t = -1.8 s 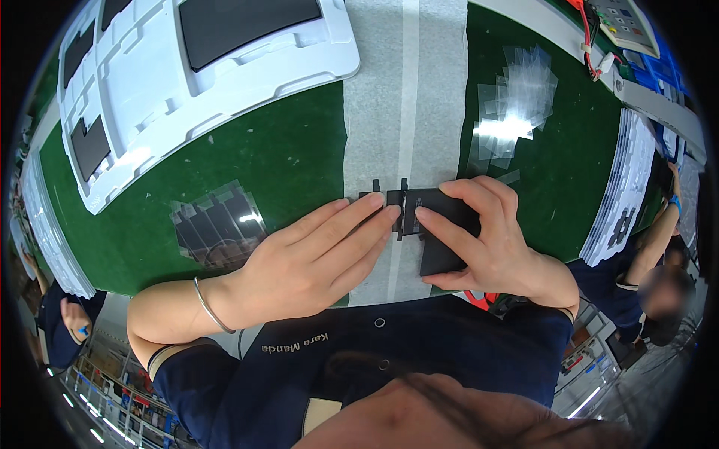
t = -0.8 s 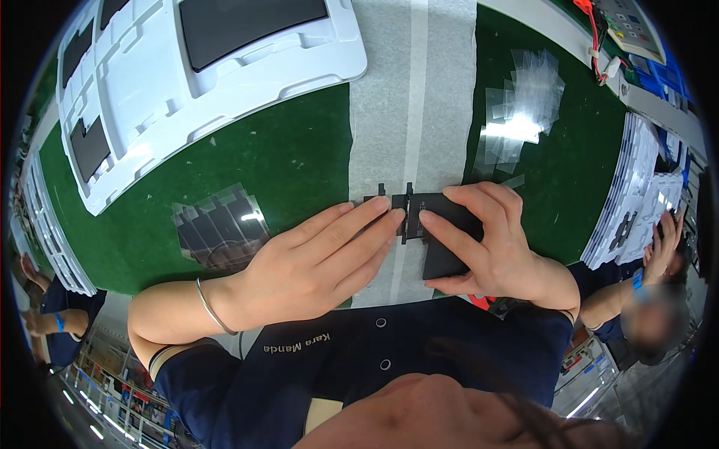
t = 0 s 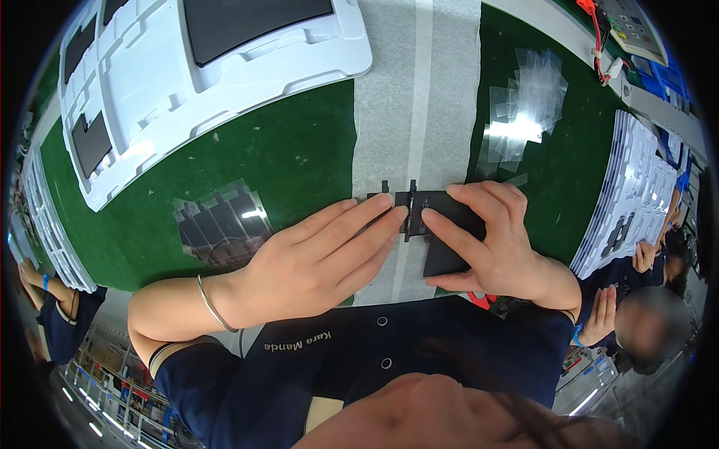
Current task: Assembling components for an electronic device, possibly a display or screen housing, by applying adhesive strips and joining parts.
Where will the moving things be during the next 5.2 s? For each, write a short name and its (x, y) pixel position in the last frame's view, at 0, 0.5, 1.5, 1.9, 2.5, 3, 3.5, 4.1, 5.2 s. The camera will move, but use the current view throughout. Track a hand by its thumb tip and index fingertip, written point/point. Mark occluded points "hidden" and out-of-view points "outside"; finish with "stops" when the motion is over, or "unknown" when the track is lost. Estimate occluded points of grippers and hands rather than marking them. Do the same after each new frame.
black L-shaped battery: (449, 229) (450, 250) (360, 328) (371, 331) (324, 299) (318, 300) (391, 340) (401, 348) (403, 342)
black adhesive strip on clear liner: (380, 198) (387, 230) (437, 265) (403, 273) (356, 283) (416, 266) (421, 315) stops
left hand: (359, 254)/(378, 233) (381, 310)/(407, 319) (347, 332)/(322, 304) (353, 335)/(337, 296) (298, 311)/(245, 271) (292, 316)/(239, 277) (365, 351)/(359, 333) (381, 360)/(389, 359) (387, 352)/(390, 349)
right hand: (443, 277)/(430, 220) (451, 267)/(454, 231) (464, 285)/(477, 289) (485, 333)/(469, 263) (380, 323)/(416, 315) (426, 261)/(457, 242) (407, 326)/(415, 317) (404, 344)/(419, 333) (403, 338)/(420, 329)

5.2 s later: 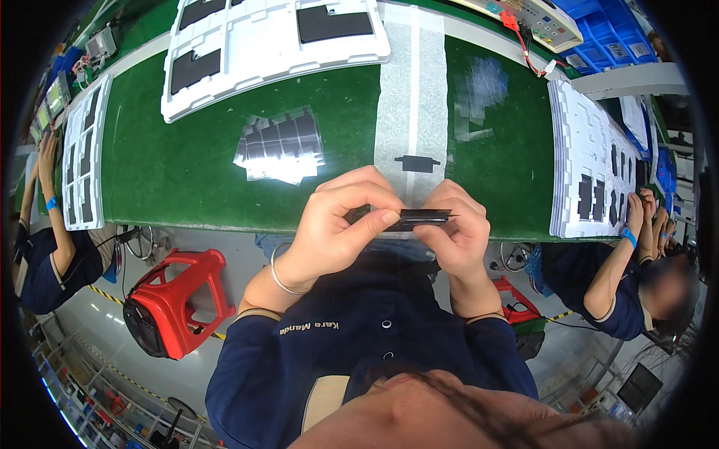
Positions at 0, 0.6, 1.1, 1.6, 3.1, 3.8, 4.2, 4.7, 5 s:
black L-shaped battery: (409, 219) (419, 217) (417, 176) (395, 215) (390, 207) (375, 199) stops
left hand: (396, 214)/(399, 213) (397, 215)/(398, 209) (450, 256)/(418, 168) (385, 215)/(358, 146) (376, 215)/(353, 160) (361, 205)/(372, 191) (358, 199)/(370, 195) (356, 191)/(382, 189) (359, 201)/(369, 194)
right hand: (409, 226)/(423, 218) (409, 221)/(423, 208) (415, 186)/(428, 182) (409, 216)/(419, 195) (414, 197)/(416, 180) (403, 201)/(413, 178) (395, 214)/(401, 163) (397, 206)/(414, 168) (435, 182)/(425, 182)

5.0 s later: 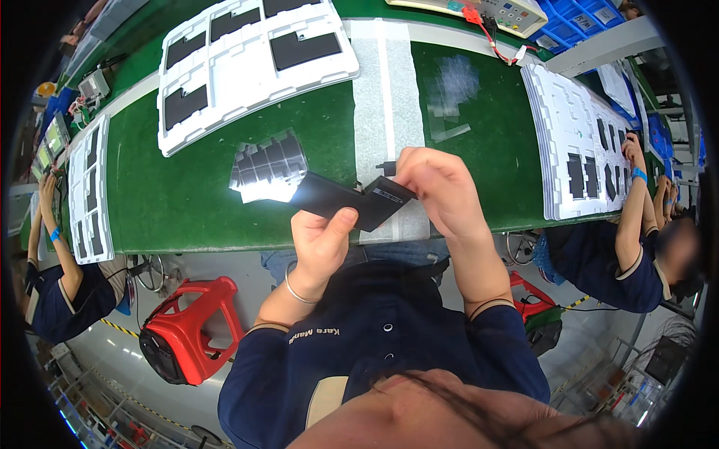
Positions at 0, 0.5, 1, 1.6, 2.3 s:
black L-shaped battery: (359, 204) (352, 196) (357, 205) (336, 196) (285, 167)
left hand: (346, 210)/(355, 203) (337, 200)/(362, 191) (363, 214)/(365, 190) (348, 204)/(354, 177) (283, 154)/(284, 131)
right hand: (410, 182)/(404, 184) (412, 164)/(393, 176) (386, 176)/(390, 178) (406, 149)/(395, 140) (408, 246)/(402, 224)

